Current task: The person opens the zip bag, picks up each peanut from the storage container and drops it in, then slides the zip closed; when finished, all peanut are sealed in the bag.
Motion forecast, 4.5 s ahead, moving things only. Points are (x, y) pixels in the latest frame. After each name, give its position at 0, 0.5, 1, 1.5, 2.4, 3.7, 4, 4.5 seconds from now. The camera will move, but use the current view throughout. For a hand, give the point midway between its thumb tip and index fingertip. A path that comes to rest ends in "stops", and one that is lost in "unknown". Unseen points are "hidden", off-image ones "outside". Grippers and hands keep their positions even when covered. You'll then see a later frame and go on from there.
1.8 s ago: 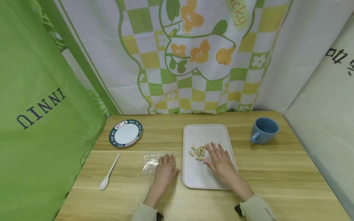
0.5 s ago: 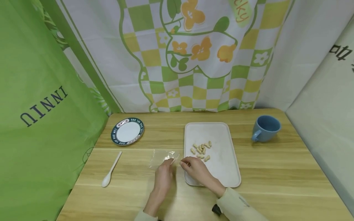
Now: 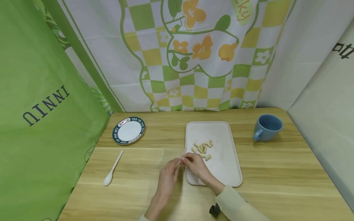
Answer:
clear plastic zip bag: (173, 160) (172, 163) (174, 164) (171, 164) (179, 167) (182, 165) (183, 164) (182, 158)
left hand: (181, 163) (183, 158) (183, 159) (181, 161) (180, 166) (191, 163) (190, 160) (189, 155)
right hand: (183, 158) (183, 164) (183, 164) (185, 163) (191, 160) (184, 163) (186, 159) (211, 138)

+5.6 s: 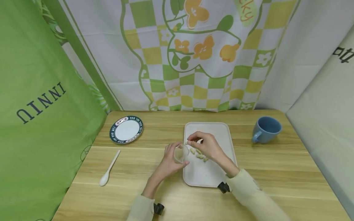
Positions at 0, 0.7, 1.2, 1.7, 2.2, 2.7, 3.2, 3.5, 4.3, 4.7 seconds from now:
peanut in shell: (206, 159) (206, 159) (206, 159) (207, 151) (187, 146) hidden hidden hidden hidden hidden
peanut in shell: (207, 146) (207, 146) (207, 146) (207, 146) (207, 146) (207, 146) (207, 146) (206, 145) (205, 142) (188, 145)
right hand: (191, 141) (200, 141) (209, 156) (208, 150) (191, 144) (187, 150) (208, 140) (208, 142) (207, 139) (191, 144)

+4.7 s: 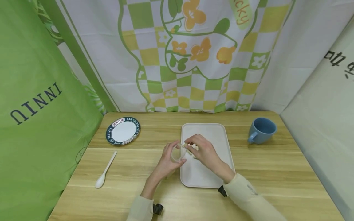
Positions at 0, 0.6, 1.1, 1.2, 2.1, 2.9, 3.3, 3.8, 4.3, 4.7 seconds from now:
peanut in shell: (199, 147) (199, 147) (199, 146) (199, 146) (200, 146) (180, 146) hidden hidden hidden hidden
right hand: (188, 145) (195, 139) (200, 145) (200, 146) (202, 144) (186, 148) (185, 149) (204, 146) (202, 149) (204, 150)

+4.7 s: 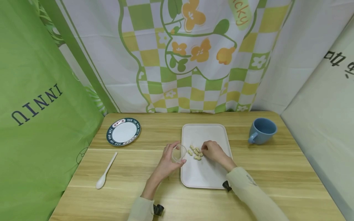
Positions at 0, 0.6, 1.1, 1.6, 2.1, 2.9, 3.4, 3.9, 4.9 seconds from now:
peanut in shell: (202, 152) (199, 145) (189, 143) hidden hidden hidden hidden hidden hidden
peanut in shell: (198, 150) (198, 150) (198, 150) (198, 150) (198, 150) (198, 150) (195, 148) (184, 147) hidden
right hand: (204, 150) (203, 142) (193, 143) (185, 150) (200, 147) (201, 151) (198, 147) (188, 146) (199, 153)

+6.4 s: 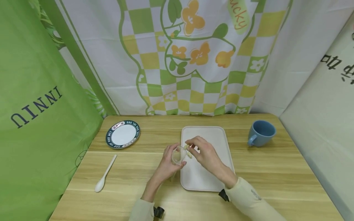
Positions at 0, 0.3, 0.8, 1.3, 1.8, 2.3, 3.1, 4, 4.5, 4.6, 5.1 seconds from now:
peanut in shell: hidden hidden hidden (196, 153) (197, 152) (197, 147) (182, 150) hidden hidden hidden hidden
right hand: (189, 146) (185, 152) (189, 144) (198, 150) (199, 152) (199, 145) (186, 150) (194, 146) (192, 147) (192, 148) (194, 145)

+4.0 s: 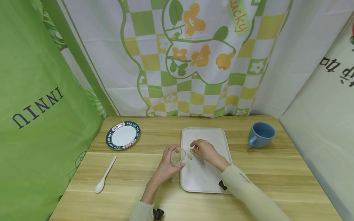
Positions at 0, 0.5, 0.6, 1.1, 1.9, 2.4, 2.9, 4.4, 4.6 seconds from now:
peanut in shell: (192, 151) (192, 149) (192, 149) (194, 147) (182, 149) hidden hidden hidden hidden
peanut in shell: (190, 157) (190, 157) (190, 157) (190, 157) hidden hidden (188, 153) (188, 141) (183, 146)
right hand: (194, 147) (192, 149) (192, 150) (194, 147) (184, 148) (182, 153) (188, 150) (190, 139) (186, 144)

